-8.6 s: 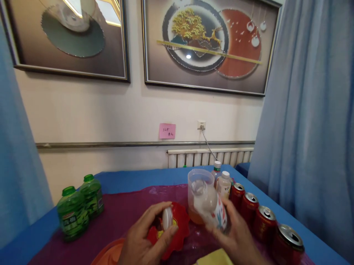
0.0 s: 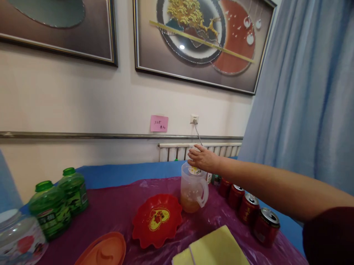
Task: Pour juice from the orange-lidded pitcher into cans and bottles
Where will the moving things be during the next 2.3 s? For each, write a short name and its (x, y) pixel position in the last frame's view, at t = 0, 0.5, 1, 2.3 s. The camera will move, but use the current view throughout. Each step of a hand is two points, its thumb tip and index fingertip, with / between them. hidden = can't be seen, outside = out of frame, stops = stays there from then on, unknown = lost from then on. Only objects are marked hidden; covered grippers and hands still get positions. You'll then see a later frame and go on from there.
clear bottle with white and yellow label: (195, 160) (198, 157) (200, 162) outside
white bottle cap: hidden hidden (155, 228) (163, 257)
right hand: (192, 163)/(191, 163) (199, 156)/(194, 155) (202, 175)/(205, 157) outside

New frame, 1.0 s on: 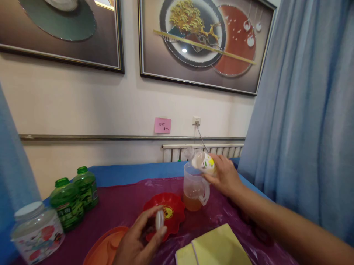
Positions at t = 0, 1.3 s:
clear bottle with white and yellow label: (201, 160) outside
white bottle cap: (160, 220) (166, 241)
left hand: (164, 227)/(162, 211) (184, 248)/(191, 233)
right hand: (203, 173)/(206, 157) outside/(165, 254)

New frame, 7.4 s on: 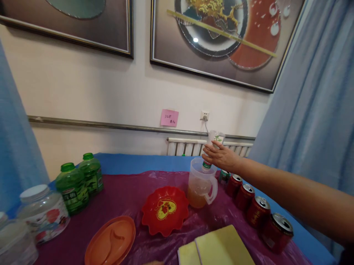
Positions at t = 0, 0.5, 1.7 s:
clear bottle with green neck band: (212, 150) (221, 171) outside
white bottle cap: hidden (168, 218) (189, 255)
right hand: (210, 157)/(203, 157) (218, 180)/(224, 162) outside/(197, 241)

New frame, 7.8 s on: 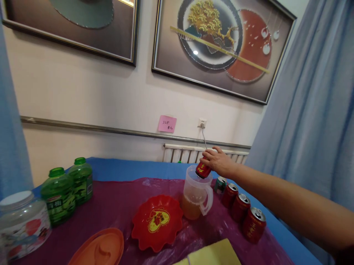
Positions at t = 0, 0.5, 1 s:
red drink can: (205, 167) (205, 167) (204, 178)
right hand: (207, 164)/(201, 161) (209, 166)/(203, 161) (202, 182)/(202, 177)

